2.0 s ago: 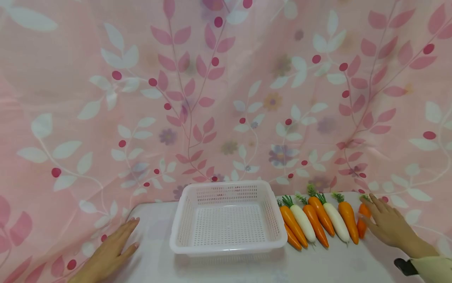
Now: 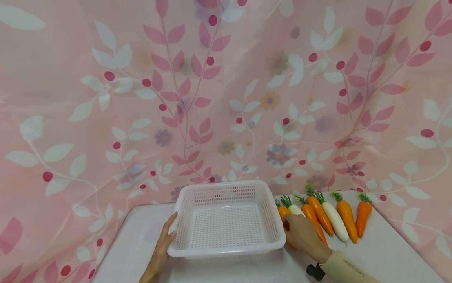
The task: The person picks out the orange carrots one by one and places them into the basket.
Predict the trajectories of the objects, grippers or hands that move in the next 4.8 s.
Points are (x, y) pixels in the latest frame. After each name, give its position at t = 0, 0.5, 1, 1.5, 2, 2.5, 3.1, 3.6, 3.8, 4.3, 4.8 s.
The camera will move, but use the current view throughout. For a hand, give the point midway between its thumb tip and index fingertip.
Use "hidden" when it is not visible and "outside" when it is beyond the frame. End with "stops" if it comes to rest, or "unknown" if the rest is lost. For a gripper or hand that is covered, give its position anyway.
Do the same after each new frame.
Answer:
orange toy carrot: (289, 241) (289, 241) (288, 244) (287, 243) (288, 239) (286, 218) (287, 206) (278, 204) (269, 204) (249, 208) (234, 214)
right hand: (279, 232) (275, 224) (269, 222) (268, 222) (271, 222) (286, 208) (289, 196) (277, 193) (268, 193) (249, 198) (233, 204)

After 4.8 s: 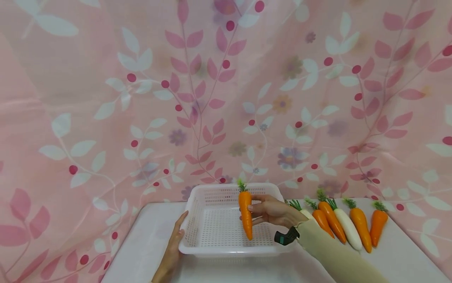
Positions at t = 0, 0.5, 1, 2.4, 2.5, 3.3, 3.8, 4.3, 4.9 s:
orange toy carrot: (246, 213) (234, 220) (223, 222) (210, 225) (210, 225) (209, 226) (208, 227) (205, 228) (203, 228)
right hand: (243, 205) (232, 212) (221, 215) (206, 223) stops

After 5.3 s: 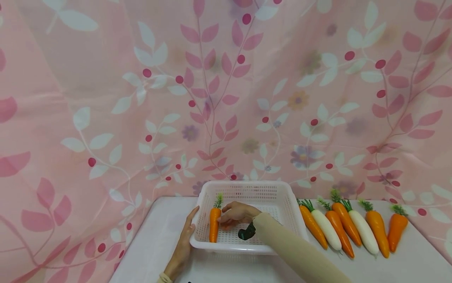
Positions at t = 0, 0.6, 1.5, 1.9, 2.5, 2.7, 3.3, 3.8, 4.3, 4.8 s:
long orange toy carrot: (314, 226) (314, 226) (314, 226) (314, 226) (314, 226) (316, 227) (314, 228) (313, 230) (311, 223) (312, 210)
right hand: (217, 219) (233, 206) (299, 196) (303, 212) (301, 217) (299, 218) (295, 219) (297, 218) (302, 211) (305, 201)

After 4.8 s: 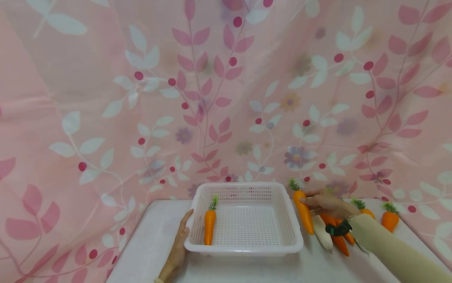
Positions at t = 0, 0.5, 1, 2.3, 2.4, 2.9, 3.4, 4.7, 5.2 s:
long orange toy carrot: (304, 210) (301, 199) (287, 200) (250, 215) (248, 215) (241, 214) (233, 219) (221, 223) (220, 224)
right hand: (298, 201) (300, 188) (286, 188) (247, 204) (246, 204) (240, 205) (231, 210) (217, 215) (216, 217)

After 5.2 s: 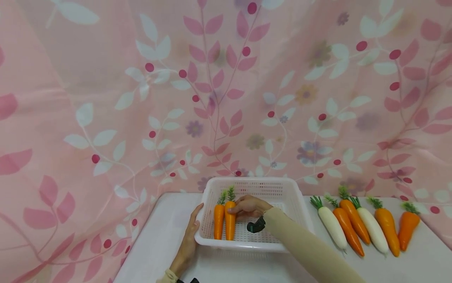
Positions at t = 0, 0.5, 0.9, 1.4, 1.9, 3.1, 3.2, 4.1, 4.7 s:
right hand: (226, 212) (229, 213) (229, 215) (229, 215) (232, 211) (265, 197) (272, 194) (335, 205) (345, 217)

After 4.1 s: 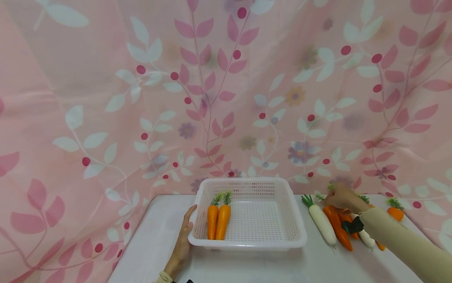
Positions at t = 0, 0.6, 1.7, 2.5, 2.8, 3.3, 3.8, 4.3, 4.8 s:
dark orange toy carrot: (338, 226) (338, 226) (335, 227) (333, 228) (333, 227) (331, 220) (325, 208) (319, 204) (313, 199)
right hand: (324, 202) (334, 214) (330, 217) (325, 215) (326, 214) (325, 208) (324, 196) (318, 195) (311, 189)

